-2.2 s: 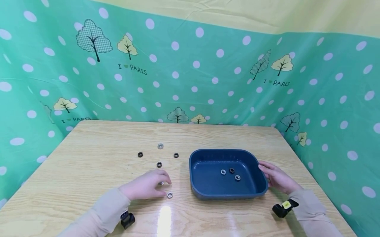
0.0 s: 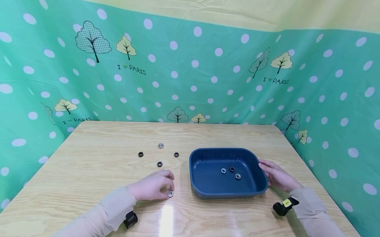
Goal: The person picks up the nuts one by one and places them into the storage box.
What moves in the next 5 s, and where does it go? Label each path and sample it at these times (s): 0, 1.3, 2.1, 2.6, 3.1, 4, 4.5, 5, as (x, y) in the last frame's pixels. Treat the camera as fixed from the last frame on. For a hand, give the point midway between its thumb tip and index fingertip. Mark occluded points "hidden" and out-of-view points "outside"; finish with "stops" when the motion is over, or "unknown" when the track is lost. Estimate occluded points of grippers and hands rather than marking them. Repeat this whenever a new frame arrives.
silver hex nut: (170, 194) (171, 191) (172, 187) (170, 181) (170, 178) (176, 173) (188, 168) (200, 163)
left hand: (168, 197) (167, 196) (168, 191) (167, 185) (166, 182) (173, 176) (185, 171) (197, 167)

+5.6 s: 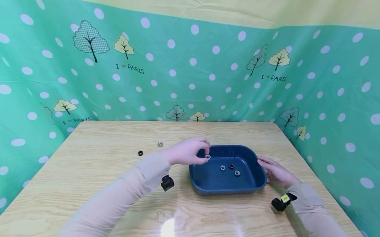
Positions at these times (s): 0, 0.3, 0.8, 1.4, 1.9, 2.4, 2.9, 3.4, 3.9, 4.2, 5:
silver hex nut: (208, 157) (213, 155) (220, 154) (226, 152) (227, 153) (232, 154) (235, 159) (232, 165) (229, 169) (229, 172) (227, 176)
left hand: (205, 160) (210, 158) (218, 157) (224, 154) (226, 155) (230, 157) (233, 161) (230, 168) (228, 172) (228, 174) (226, 178)

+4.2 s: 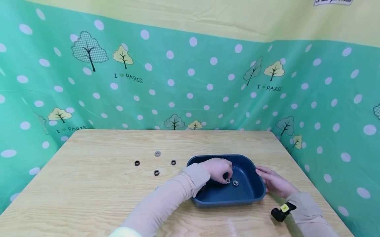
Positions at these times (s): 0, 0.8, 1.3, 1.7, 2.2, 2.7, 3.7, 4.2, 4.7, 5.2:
left hand: (226, 183) (224, 187) (224, 187) (226, 186) (228, 180) (229, 182) (215, 181) (201, 181) (188, 180) (171, 175)

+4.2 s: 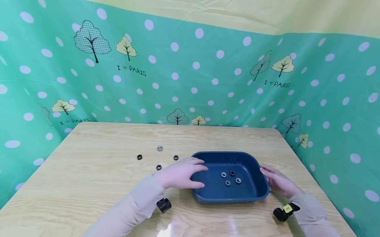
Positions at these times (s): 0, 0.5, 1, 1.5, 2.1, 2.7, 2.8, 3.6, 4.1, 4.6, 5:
left hand: (203, 179) (190, 177) (173, 172) (159, 178) (155, 188) stops

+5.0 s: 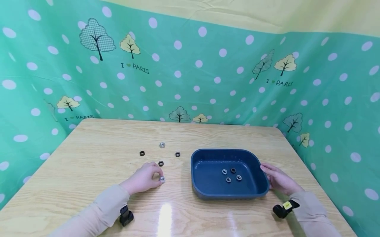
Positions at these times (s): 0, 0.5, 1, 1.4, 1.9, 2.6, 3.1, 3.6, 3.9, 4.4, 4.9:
silver hex nut: (162, 179) (162, 178) (161, 176) (164, 173) (164, 169) (164, 168) (165, 165) (164, 165) (166, 165) (169, 163) (173, 160)
left hand: (159, 183) (159, 183) (159, 180) (160, 177) (161, 173) (161, 172) (161, 170) (161, 169) (162, 169) (166, 167) (170, 164)

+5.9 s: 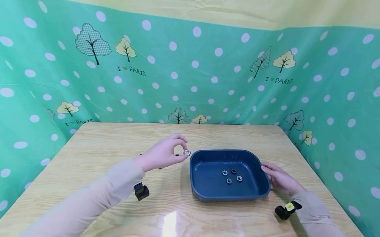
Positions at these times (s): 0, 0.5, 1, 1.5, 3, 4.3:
silver hex nut: (187, 153) (199, 149) (208, 151) (219, 156) (232, 161) (222, 175)
left hand: (184, 156) (196, 152) (206, 154) (217, 159) (231, 164) (218, 177)

